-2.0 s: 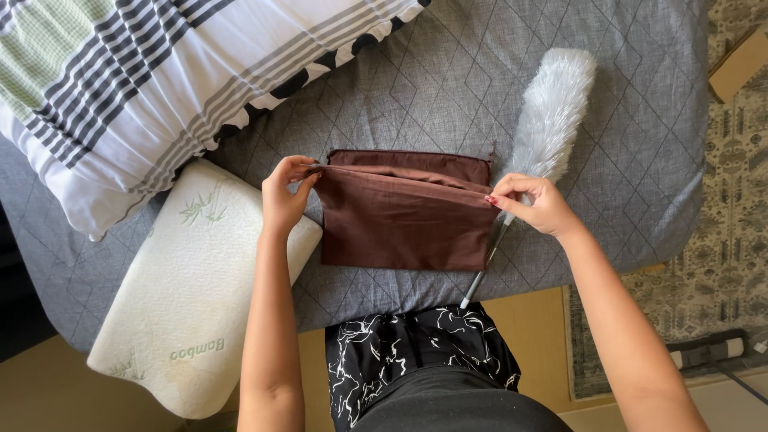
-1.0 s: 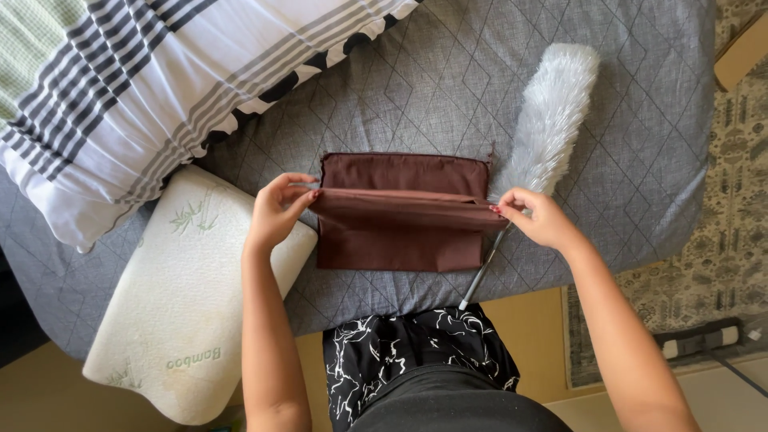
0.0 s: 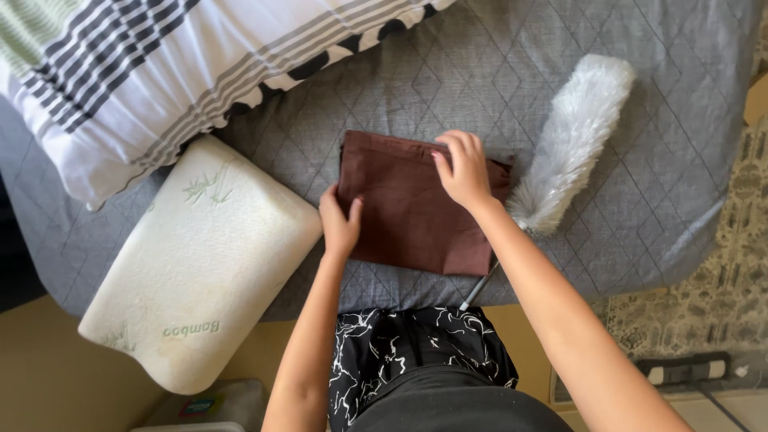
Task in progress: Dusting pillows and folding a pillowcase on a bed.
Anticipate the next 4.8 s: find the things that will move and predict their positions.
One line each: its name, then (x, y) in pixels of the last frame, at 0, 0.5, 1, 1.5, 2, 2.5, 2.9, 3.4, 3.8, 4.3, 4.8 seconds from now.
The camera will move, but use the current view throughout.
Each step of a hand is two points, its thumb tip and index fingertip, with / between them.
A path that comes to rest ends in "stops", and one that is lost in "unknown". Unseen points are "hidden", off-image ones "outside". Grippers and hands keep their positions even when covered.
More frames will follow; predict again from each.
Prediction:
brown pillowcase: (418, 206) (404, 217) (419, 217) (381, 194) (388, 144) (414, 237) (414, 221) (413, 201) stops
left hand: (355, 197)/(332, 182) (357, 252)/(334, 233) (350, 246)/(338, 241) (293, 216)/(289, 206) (299, 239)/(304, 226) (364, 320)/(372, 311) (359, 265)/(362, 253) (357, 186)/(348, 176) (358, 223)/(353, 221) (357, 245)/(349, 238) (356, 245)/(353, 243)
right hand: (438, 152)/(442, 138) (354, 161)/(348, 131) (373, 168)/(372, 155) (398, 120)/(380, 106) (537, 144)/(517, 158) (484, 303)/(474, 297) (491, 261)/(487, 250) (463, 162)/(461, 154) (462, 159)/(463, 155) (475, 172)/(480, 160) (466, 223)/(478, 217)

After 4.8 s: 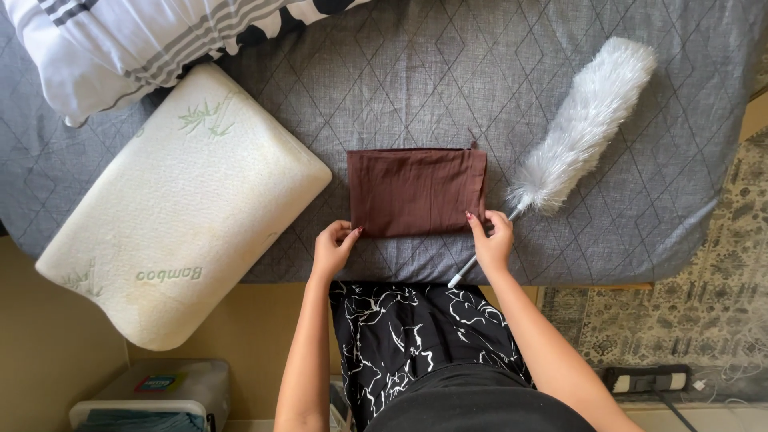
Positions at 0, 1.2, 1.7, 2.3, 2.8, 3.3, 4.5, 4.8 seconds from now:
brown pillowcase: (416, 192) (414, 199) (419, 197) (425, 196) (443, 192) (443, 192) (449, 197) (464, 188)
left hand: (358, 231)/(354, 229) (399, 199)/(385, 166) (375, 179)/(342, 156) (362, 181)/(360, 173) (362, 256)/(380, 242) (414, 224)/(408, 192) (397, 186)/(387, 189) (403, 180)/(396, 178)
right hand: (470, 217)/(482, 212) (434, 195)/(447, 163) (466, 169)/(499, 138) (473, 176)/(466, 157) (488, 240)/(489, 220) (418, 216)/(422, 187) (489, 216)/(493, 207) (516, 206)/(525, 193)

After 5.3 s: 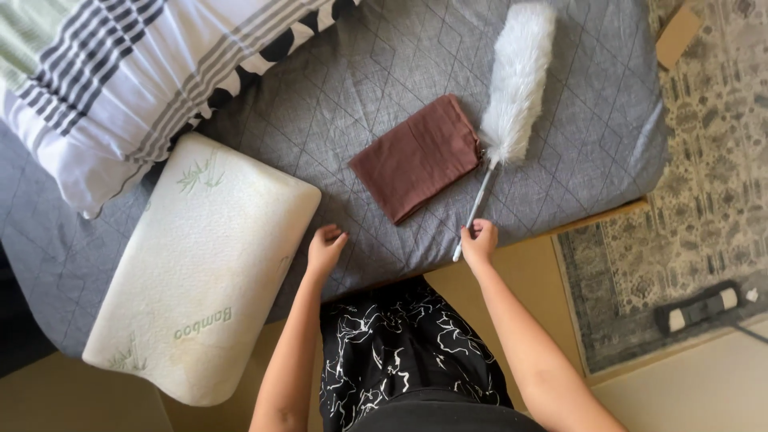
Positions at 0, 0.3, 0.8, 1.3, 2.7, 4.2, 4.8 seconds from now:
white fluffy duster: (516, 88) (516, 91) (270, 198) (315, 188) (133, 273) (244, 176) (273, 192)
white bamboo foam pillow: (202, 266) (202, 266) (202, 266) (206, 274) (219, 255) (117, 327) (88, 371)
left hand: (345, 235)/(335, 225) (330, 262)/(331, 257) (266, 335)/(274, 343) (198, 358)/(180, 387) (242, 364)/(273, 339) (129, 405)/(162, 369) outside/(94, 419)
right hand: (464, 227)/(476, 222) (492, 214)/(492, 219) (395, 293)/(393, 289) (396, 290)/(396, 284) (292, 344)/(292, 343) (356, 323)/(359, 335) (344, 328)/(344, 344)

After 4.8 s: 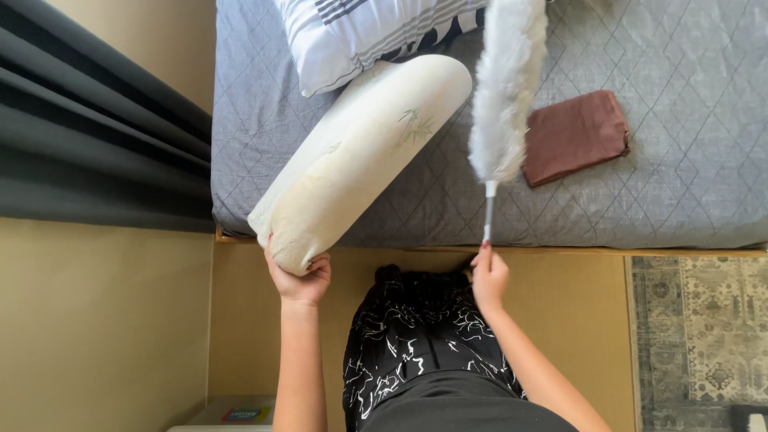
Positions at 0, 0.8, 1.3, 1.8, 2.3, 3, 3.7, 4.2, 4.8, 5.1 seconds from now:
white fluffy duster: (504, 96) (490, 115) (384, 184) (352, 199) (370, 139) (358, 138) (524, 115) (585, 84) (633, 75) (403, 160)
white bamboo foam pillow: (358, 160) (356, 164) (362, 161) (367, 163) (366, 157) (369, 157) (355, 161) (367, 108) (402, 136) (404, 144)
left hand: (269, 237)/(297, 227) (298, 242)/(311, 236) (319, 248)/(330, 245) (318, 232)/(330, 232) (295, 248)/(323, 234) (304, 243)/(318, 229) (306, 229)/(320, 221) (365, 188)/(349, 167) (323, 207)/(334, 184) (335, 248)/(342, 253)
right hand: (482, 250)/(472, 268) (484, 230)/(478, 255) (487, 251)/(492, 266) (466, 274)/(469, 285) (450, 238)/(460, 256) (445, 239)/(454, 256) (532, 229)/(522, 250) (587, 235)/(571, 254) (599, 226)/(581, 249) (494, 278)/(493, 288)

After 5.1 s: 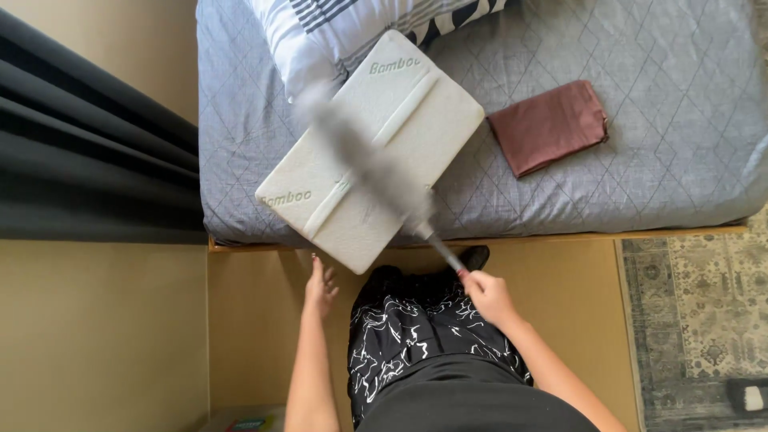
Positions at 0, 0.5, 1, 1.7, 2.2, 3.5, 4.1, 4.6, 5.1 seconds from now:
white fluffy duster: (371, 167) (461, 133) (349, 194) (322, 198) (300, 216) (359, 120) (330, 175) (473, 109) (322, 239)
white bamboo foam pillow: (371, 151) (348, 148) (364, 156) (369, 154) (374, 147) (362, 154) (362, 149) (354, 150) (356, 144)
left hand: (315, 258)/(324, 263) (327, 224)/(329, 236) (330, 231)/(339, 246) (310, 249)/(335, 245) (317, 248)/(341, 243) (340, 242)/(339, 249) (329, 245)/(341, 247) (313, 237)/(336, 235) (298, 236)/(323, 224)
right hand: (468, 277)/(469, 287) (491, 258)/(488, 278) (466, 258)/(477, 270) (450, 240)/(468, 249) (440, 257)/(452, 268) (452, 211)/(464, 229) (438, 256)/(446, 268) (494, 229)/(491, 252) (466, 279)/(468, 284)

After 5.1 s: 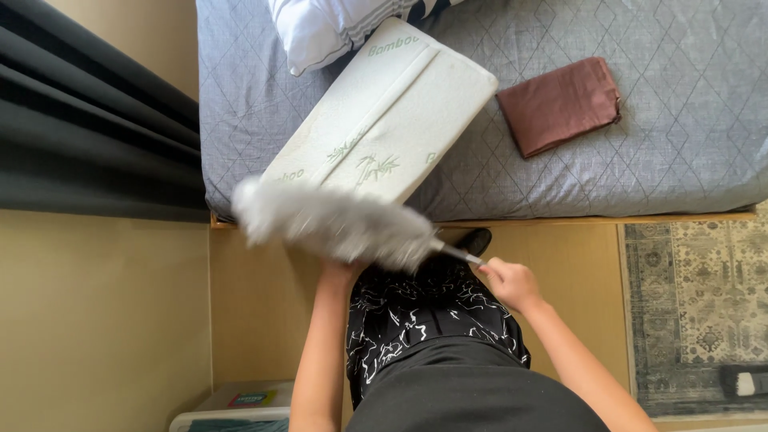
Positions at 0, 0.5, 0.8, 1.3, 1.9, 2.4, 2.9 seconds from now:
white fluffy duster: (338, 224) (306, 131) (449, 95) (320, 225) (426, 134) (539, 142) (427, 196)
white bamboo foam pillow: (379, 127) (382, 110) (357, 124) (387, 119) (387, 155) (389, 157) (386, 161)
left hand: (315, 222)/(339, 209) (300, 219)/(318, 210) (290, 219)/(307, 213) (307, 228)/(334, 217) (340, 234)/(357, 241) (339, 239)/(357, 246) (339, 246)/(354, 251)
right hand: (484, 268)/(486, 273) (455, 257)/(454, 261) (490, 236)/(485, 246) (476, 264)/(479, 267) (508, 254)/(510, 265) (539, 271)/(537, 291) (517, 288)/(518, 301)

